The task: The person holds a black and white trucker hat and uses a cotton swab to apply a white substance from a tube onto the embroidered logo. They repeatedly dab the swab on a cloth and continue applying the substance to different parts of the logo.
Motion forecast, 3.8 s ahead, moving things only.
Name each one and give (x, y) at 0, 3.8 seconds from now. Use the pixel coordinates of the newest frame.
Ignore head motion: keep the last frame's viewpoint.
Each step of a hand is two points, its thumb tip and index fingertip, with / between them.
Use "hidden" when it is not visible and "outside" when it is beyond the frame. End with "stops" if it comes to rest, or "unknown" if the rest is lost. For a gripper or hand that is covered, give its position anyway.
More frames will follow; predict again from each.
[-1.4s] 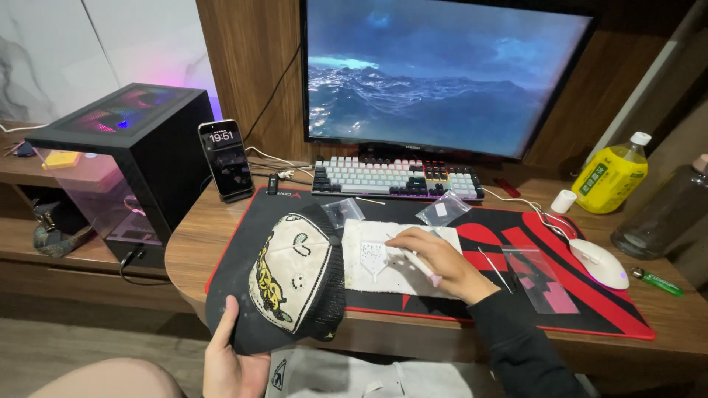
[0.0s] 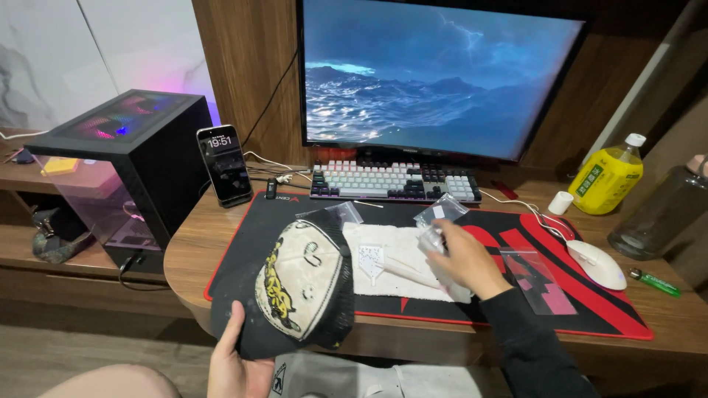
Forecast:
B-7000 glue tube: (440, 256) (534, 303)
right hand: (424, 250)/(435, 224) (443, 296)/(440, 297)

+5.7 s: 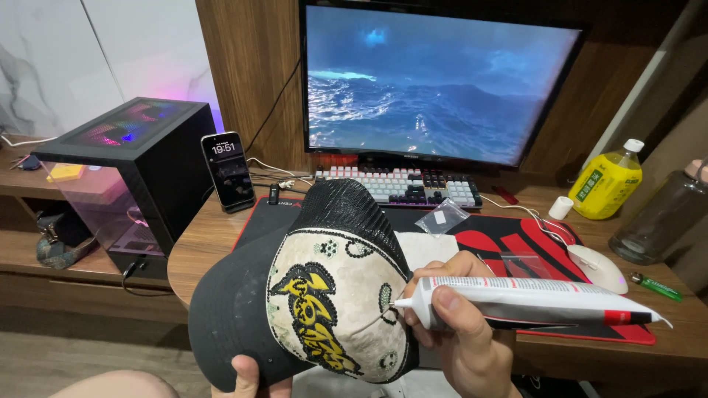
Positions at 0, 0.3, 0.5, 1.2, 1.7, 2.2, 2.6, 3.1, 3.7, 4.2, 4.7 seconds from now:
black and white trucker hat: hidden hidden hidden (289, 276) (288, 280) (289, 282) (291, 283) (295, 283) (319, 295) (320, 304) (313, 294)
B-7000 glue tube: (529, 301) (529, 303) (530, 306) (567, 202) (489, 228) (510, 224) (447, 250) (467, 262) stops
cotton swab: hidden hidden hidden (400, 267) (400, 267) (400, 267) (400, 267) (399, 266) (405, 223) (396, 319) (395, 303)
right hand: (440, 289)/(439, 299) (438, 291)/(431, 302) (438, 293)/(434, 300) (514, 181)/(514, 167) (485, 209)/(520, 166) (485, 207)/(511, 173) (430, 254)/(442, 214) (400, 263)/(405, 268) (422, 227)/(412, 234) (405, 321)/(411, 311) (405, 305)/(409, 305)

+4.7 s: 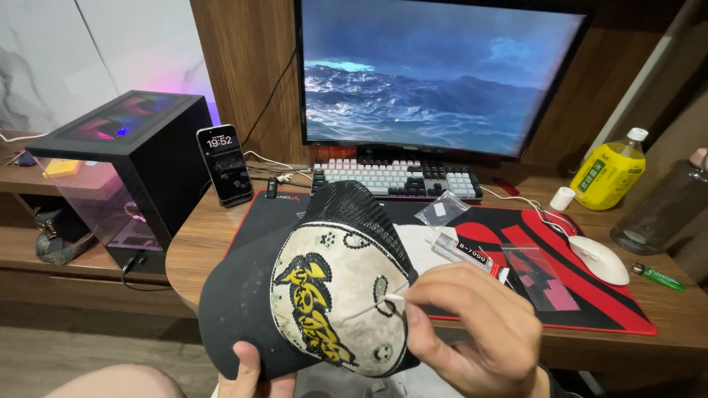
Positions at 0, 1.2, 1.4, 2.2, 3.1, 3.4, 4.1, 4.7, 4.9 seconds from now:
black and white trucker hat: (315, 287) (411, 191) (408, 192) (406, 191) (405, 193) (404, 194) (397, 197) (320, 278) (302, 278)
cotton swab: (398, 297) (544, 213) (542, 212) (535, 209) (533, 212) (528, 212) (510, 211) (460, 247) (434, 256)
left hand: (236, 342)/(223, 312) (346, 205)/(335, 171) (344, 207)/(332, 170) (343, 209)/(331, 173) (342, 209)/(330, 172) (342, 209)/(327, 171) (339, 210)/(333, 180) (274, 277)/(272, 262) (257, 277)/(258, 269)
right hand: (408, 298)/(412, 299) (528, 217)/(528, 221) (525, 219)/(526, 220) (518, 213)/(519, 216) (520, 217)/(519, 220) (516, 216)/(518, 218) (501, 211)/(500, 214) (442, 245)/(440, 246) (428, 249)/(427, 249)

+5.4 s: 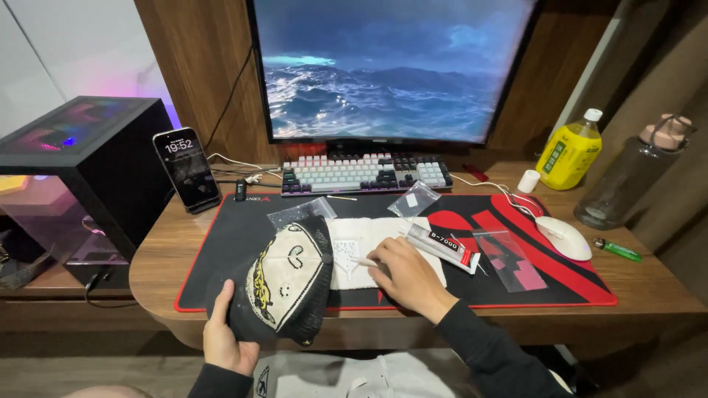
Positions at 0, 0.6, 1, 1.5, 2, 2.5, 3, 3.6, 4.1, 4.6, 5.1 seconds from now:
black and white trucker hat: (277, 282) (279, 283) (301, 282) (312, 283) (311, 288) (313, 287) (320, 275) stops
white picker pen with pink end: (374, 264) (385, 249) (389, 255) (420, 247) (404, 255) (415, 248) (461, 261) stops
left hand: (231, 283)/(239, 275) (231, 284)/(236, 274) (242, 282)/(244, 271) (257, 282)/(265, 270) (265, 284)/(270, 281) (264, 287)/(265, 276) (254, 294)/(265, 270) (262, 296)/(270, 271) stops
right hand: (371, 270)/(371, 262) (376, 245)/(365, 244) (388, 241)/(382, 222) (387, 253)/(370, 246) (365, 266)/(360, 268) (377, 259)/(374, 262) (399, 273)/(392, 268) (394, 266)/(391, 270) stops

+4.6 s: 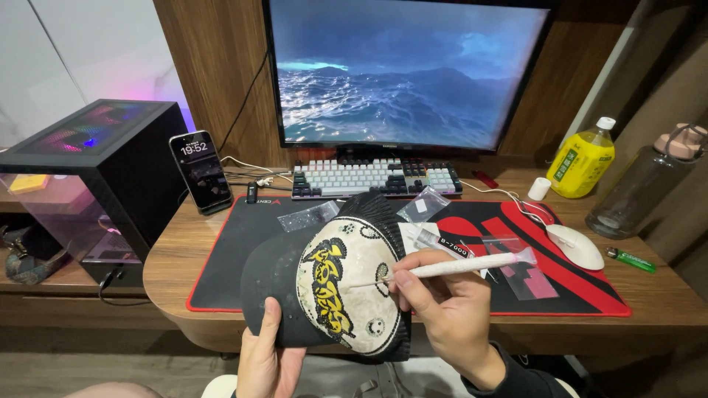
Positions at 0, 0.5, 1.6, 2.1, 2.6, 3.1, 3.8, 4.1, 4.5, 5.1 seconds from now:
black and white trucker hat: (331, 280) (330, 279) (261, 267) (261, 267) (261, 268) (262, 267) (265, 268) (283, 272) (307, 278) (272, 251)
white picker pen with pink end: (461, 265) (463, 266) (385, 228) (371, 226) (374, 225) (373, 224) (376, 224) (395, 219) (460, 219) (594, 175)
left hand: (268, 299)/(279, 273) (268, 299)/(279, 275) (208, 284)/(229, 270) (211, 283)/(230, 271) (212, 284)/(230, 271) (213, 283)/(232, 270) (215, 285)/(233, 270) (229, 286)/(244, 271) (250, 290)/(264, 273) (216, 270)/(240, 250)
right hand: (400, 273)/(397, 274) (400, 272)/(397, 274) (360, 243)/(360, 247) (348, 237)/(349, 241) (353, 234)/(354, 241) (353, 234)/(354, 242) (356, 232)/(355, 237) (372, 225)/(371, 230) (421, 221)/(418, 232) (570, 160)/(557, 174)

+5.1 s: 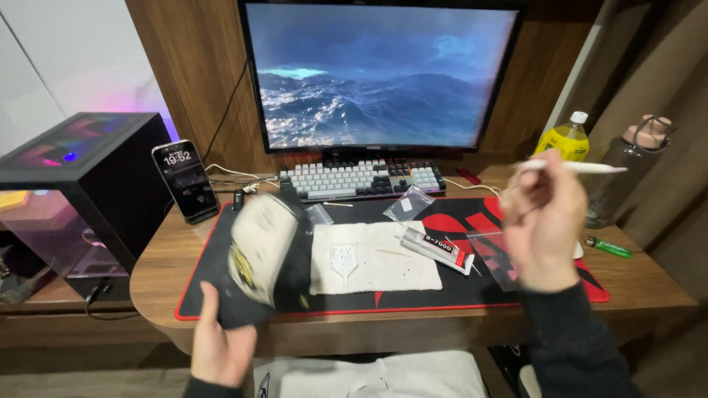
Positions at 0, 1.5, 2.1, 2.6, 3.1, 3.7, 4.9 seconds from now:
black and white trucker hat: (261, 256) (321, 277) (320, 276) (320, 277) (321, 277) (329, 284) (368, 295)
white picker pen with pink end: (570, 167) (455, 247) (457, 250) (456, 250) (457, 249) (478, 230) (431, 237)
left hand: (205, 279)/(229, 257) (253, 303)/(266, 269) (252, 304)/(263, 269) (253, 304)/(265, 269) (254, 303)/(267, 269) (262, 300)/(283, 272) (317, 318)/(320, 302)
right hand: (547, 154)/(535, 168) (396, 254)/(393, 263) (396, 256)/(393, 263) (395, 255)/(392, 264) (397, 255)/(395, 262) (439, 209)/(422, 201) (391, 241)/(392, 223)

